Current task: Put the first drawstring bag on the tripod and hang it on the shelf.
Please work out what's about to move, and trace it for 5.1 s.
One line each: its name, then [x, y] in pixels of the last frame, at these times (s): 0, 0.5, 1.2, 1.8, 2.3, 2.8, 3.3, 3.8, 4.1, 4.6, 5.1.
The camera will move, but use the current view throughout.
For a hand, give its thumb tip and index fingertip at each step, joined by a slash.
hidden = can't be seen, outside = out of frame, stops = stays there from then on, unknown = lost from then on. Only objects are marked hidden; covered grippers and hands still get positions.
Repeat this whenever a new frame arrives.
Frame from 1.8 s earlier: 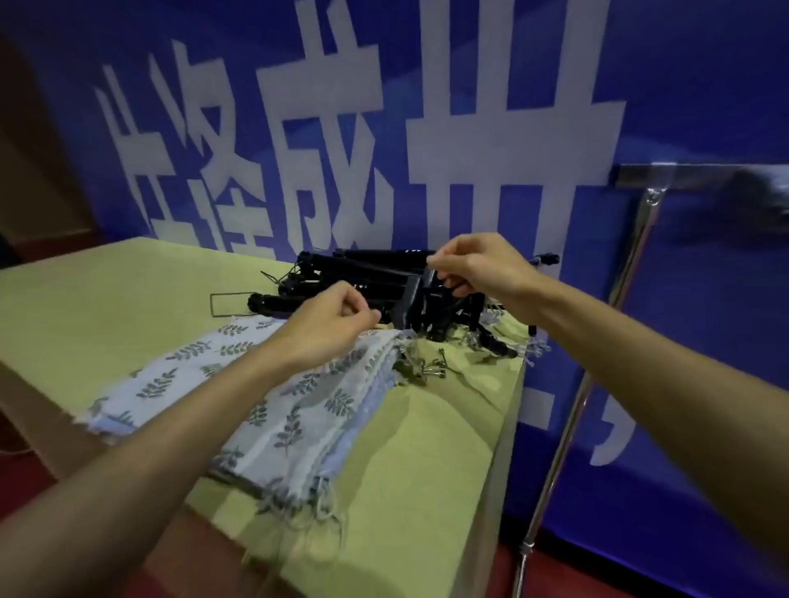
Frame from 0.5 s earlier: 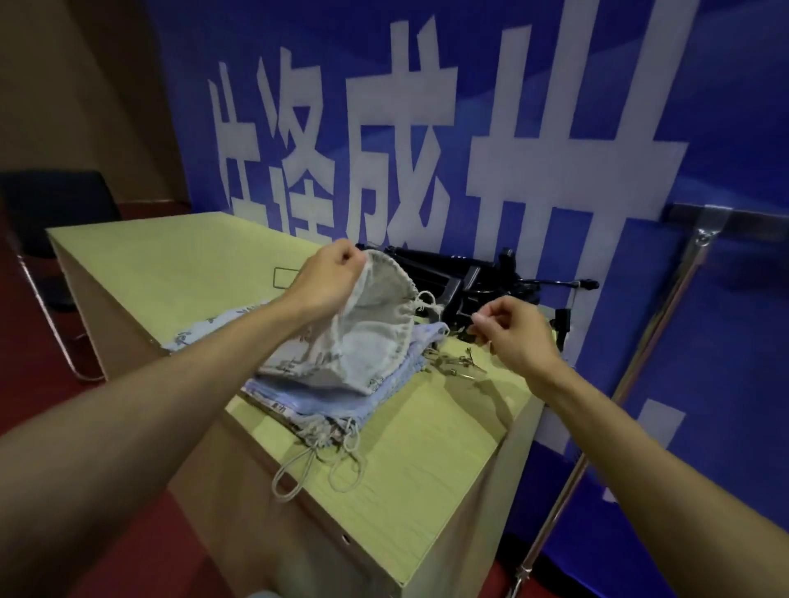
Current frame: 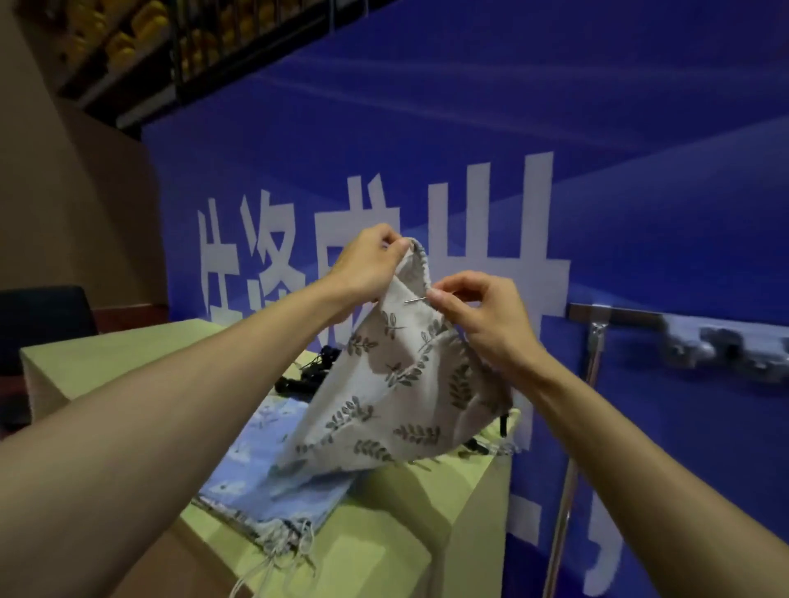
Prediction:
white leaf-print drawstring bag: [394, 395] [591, 485] outside [449, 559] [440, 555] [447, 549] [440, 570] [489, 560] [519, 562] [506, 573] [562, 561]
black tripod-like hand pump: [342, 400] [342, 400] [342, 400] [342, 400] [339, 394] [340, 373] [390, 308] [548, 325] [624, 402] [629, 462] [616, 479]
left hand: [407, 234]/[406, 252] [600, 304]/[596, 324] [499, 432]/[499, 454] [393, 432]/[390, 454] [387, 436]/[383, 454] [393, 438]/[378, 462] [396, 434]/[398, 454] [472, 398]/[472, 422] [498, 407]/[505, 421] [485, 401]/[483, 418] [546, 388]/[549, 406]
right hand: [426, 290]/[426, 296] [648, 317]/[655, 319] [556, 442]/[547, 426] [412, 393]/[415, 396] [360, 412]/[366, 387] [370, 373]/[363, 363] [427, 348]/[430, 319] [531, 387]/[536, 378] [627, 456]/[635, 445] [676, 454]/[655, 444] [587, 412]/[582, 413]

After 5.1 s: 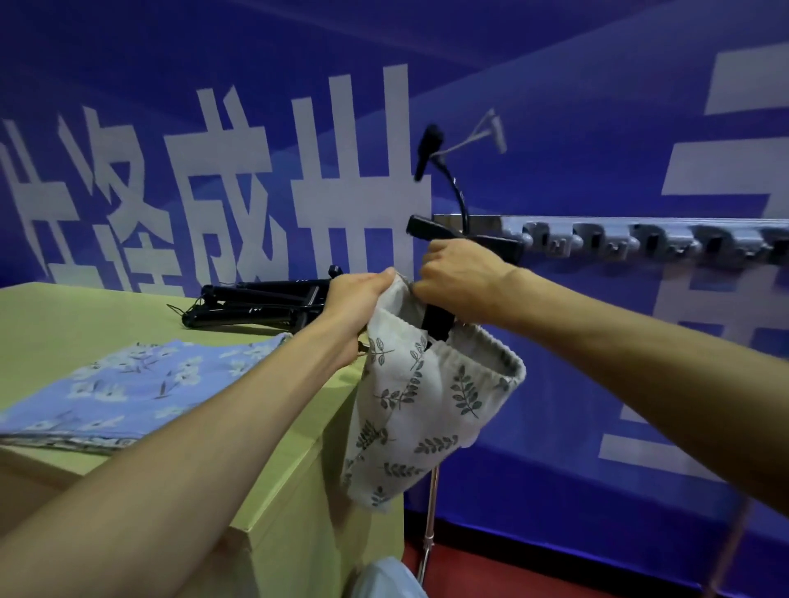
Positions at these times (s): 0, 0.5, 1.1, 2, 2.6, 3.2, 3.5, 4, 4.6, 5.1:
white leaf-print drawstring bag: [415, 401] [407, 404] [412, 409] [377, 415] [386, 404] [390, 422] [392, 419] [389, 423] [397, 422] [397, 419]
black tripod-like hand pump: [438, 321] [403, 302] [366, 295] [319, 300] [346, 307] [358, 308] [357, 315] [353, 317] [375, 330] [375, 327]
left hand: [398, 273]/[404, 289] [388, 316]/[402, 296] [392, 314]/[393, 306] [356, 307]/[345, 314] [374, 316]/[366, 321] [390, 314]/[380, 321] [390, 317]/[383, 325] [389, 320]/[381, 327] [405, 334]/[398, 340] [407, 329]/[402, 334]
right hand: [429, 286]/[427, 290] [395, 282]/[371, 276] [420, 281]/[412, 248] [406, 306]/[412, 315] [434, 272]/[424, 257] [388, 338]/[393, 340] [404, 328]/[414, 334] [396, 340]/[406, 342] [412, 342]/[427, 347] [408, 340]/[412, 347]

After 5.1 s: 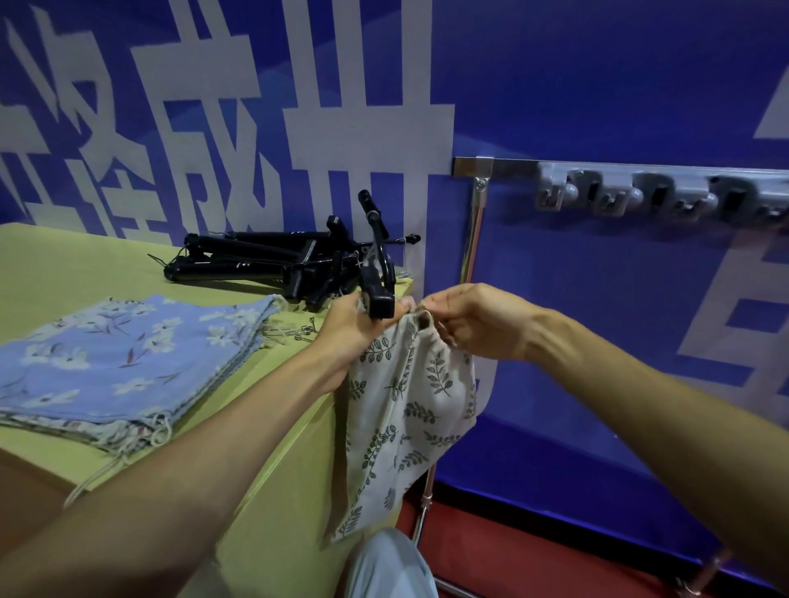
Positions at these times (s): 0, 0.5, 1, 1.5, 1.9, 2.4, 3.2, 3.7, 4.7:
white leaf-print drawstring bag: [402, 409] [422, 426] [412, 432] [464, 430] [517, 403] [540, 431] [573, 403] [566, 349] [548, 339]
black tripod-like hand pump: [378, 300] [386, 322] [384, 335] [401, 319] [450, 313] [518, 295] [524, 296] [513, 260] [514, 277]
left hand: [418, 301]/[412, 305] [425, 326]/[405, 336] [423, 356]/[388, 353] [432, 327]/[433, 328] [456, 317]/[438, 287] [548, 318]/[540, 317] [595, 240]/[595, 268] [556, 189]/[562, 205] [547, 219]/[550, 227]
right hand: [419, 315]/[425, 326] [451, 342]/[447, 351] [438, 344]/[441, 357] [444, 290]/[456, 306] [455, 264]/[469, 282] [545, 247]/[549, 240] [608, 235]/[613, 233] [564, 181]/[579, 187] [571, 210]/[562, 210]

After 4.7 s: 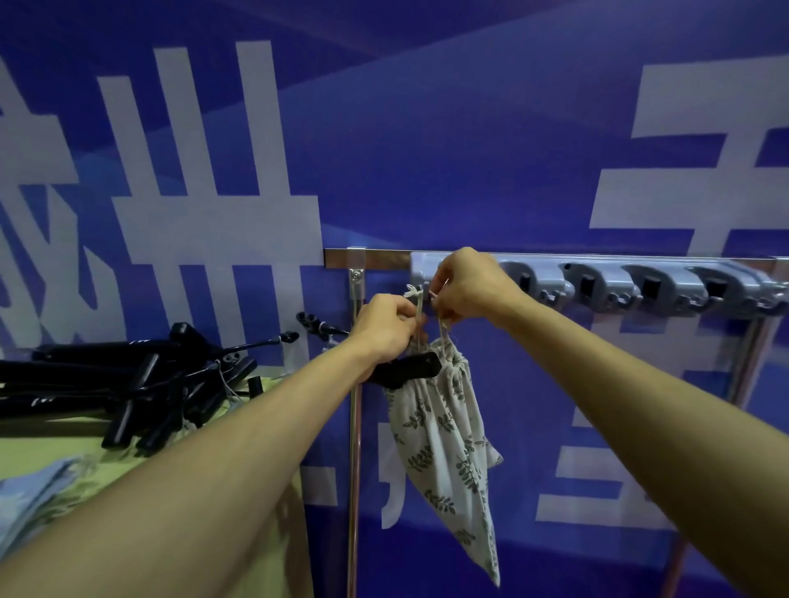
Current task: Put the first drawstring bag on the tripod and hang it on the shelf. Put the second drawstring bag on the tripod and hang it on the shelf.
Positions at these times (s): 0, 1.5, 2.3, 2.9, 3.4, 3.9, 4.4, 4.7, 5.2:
white leaf-print drawstring bag: [446, 444] [430, 506] stops
blue floral drawstring bag: [27, 493] [27, 493] outside outside [218, 403] [363, 520] [210, 589] outside [210, 578]
black tripod-like hand pump: [404, 370] [411, 353] stops
black tripod-like hand pump: [55, 403] [55, 403] [55, 403] [55, 403] [55, 403] [55, 403] [55, 403] [55, 403] [39, 399]
small metal inflation needle: hidden hidden [109, 508] outside [170, 208] hidden hidden hidden hidden
left hand: [422, 317]/[427, 324] outside outside outside [19, 141]/[53, 177] [245, 359]/[264, 390] [69, 470]/[70, 504] [36, 487]/[39, 518] [26, 487]/[31, 504]
right hand: [445, 304]/[437, 305] [84, 527]/[114, 508] [141, 495]/[127, 512] outside [181, 233]/[185, 233] [369, 395]/[353, 388] [142, 450]/[167, 425] [104, 392]/[119, 383] [87, 414]/[83, 381]

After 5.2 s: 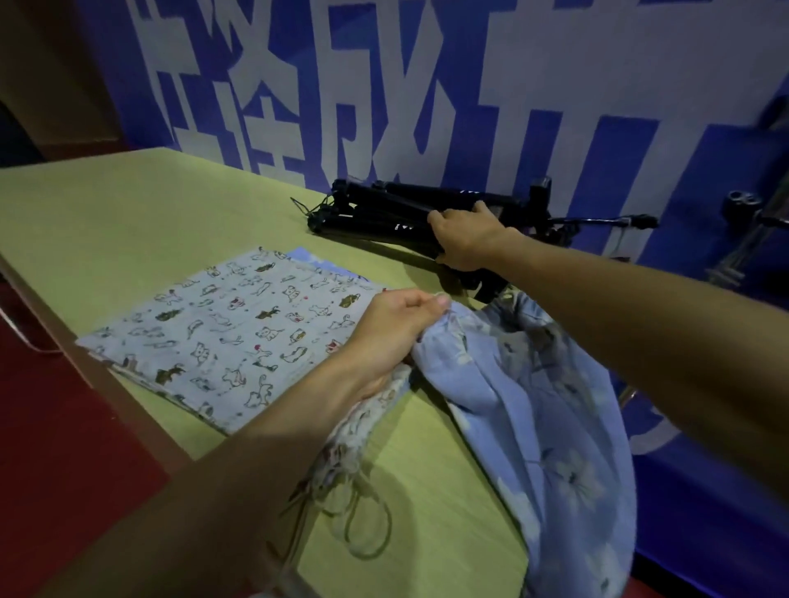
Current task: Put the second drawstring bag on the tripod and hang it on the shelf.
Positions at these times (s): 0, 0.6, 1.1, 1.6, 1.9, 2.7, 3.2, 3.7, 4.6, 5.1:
blue floral drawstring bag: [549, 432] [549, 439] [588, 452] [722, 474] [740, 486] outside outside outside outside outside
black tripod-like hand pump: [401, 227] [401, 191] [620, 25] outside outside outside outside outside outside outside
left hand: [448, 297]/[455, 313] [444, 297]/[453, 316] [518, 228]/[543, 248] [747, 131]/[782, 163] [757, 137]/outside outside [742, 229]/[713, 286] [693, 379]/[644, 396] outside outside
right hand: [438, 250]/[433, 220] [436, 199]/[439, 174] [653, 143]/[708, 93] outside outside outside outside outside outside outside

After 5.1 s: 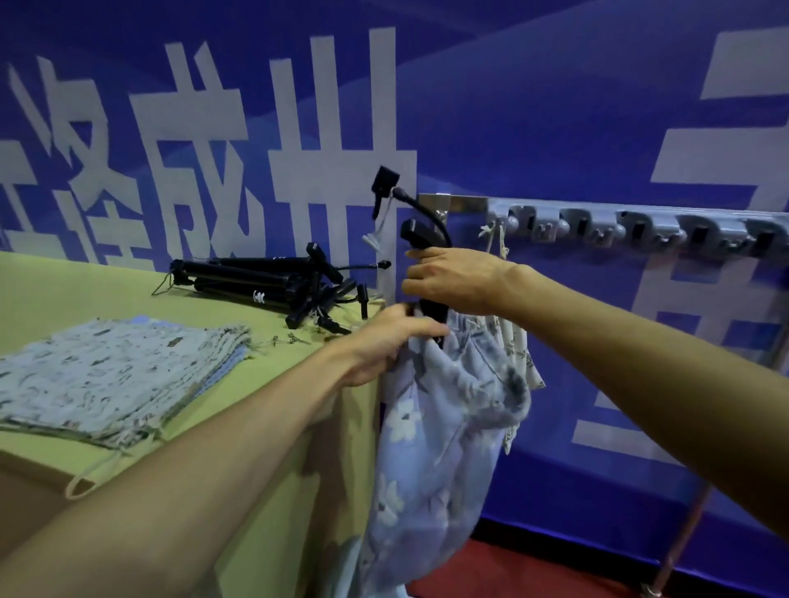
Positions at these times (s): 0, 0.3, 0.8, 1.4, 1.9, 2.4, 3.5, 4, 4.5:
blue floral drawstring bag: [438, 444] [389, 450] [379, 431] [355, 410] [366, 429] [365, 426] [450, 431] [482, 448] [548, 413]
black tripod-like hand pump: [433, 314] [391, 306] [369, 295] [351, 298] [339, 306] [337, 306] [429, 304] [469, 305] [501, 321]
left hand: [454, 333]/[445, 327] [411, 339]/[406, 337] [392, 307]/[373, 314] [363, 313]/[351, 315] [364, 324]/[357, 331] [358, 328]/[352, 329] [476, 310]/[458, 288] [503, 331]/[498, 295] [543, 281]/[550, 287]
right hand: [426, 292]/[410, 286] [468, 297]/[428, 298] [407, 304]/[414, 313] [402, 326]/[447, 339] [400, 338]/[421, 355] [388, 327]/[403, 338] [429, 249]/[452, 271] [469, 252]/[488, 272] [547, 246]/[545, 245]

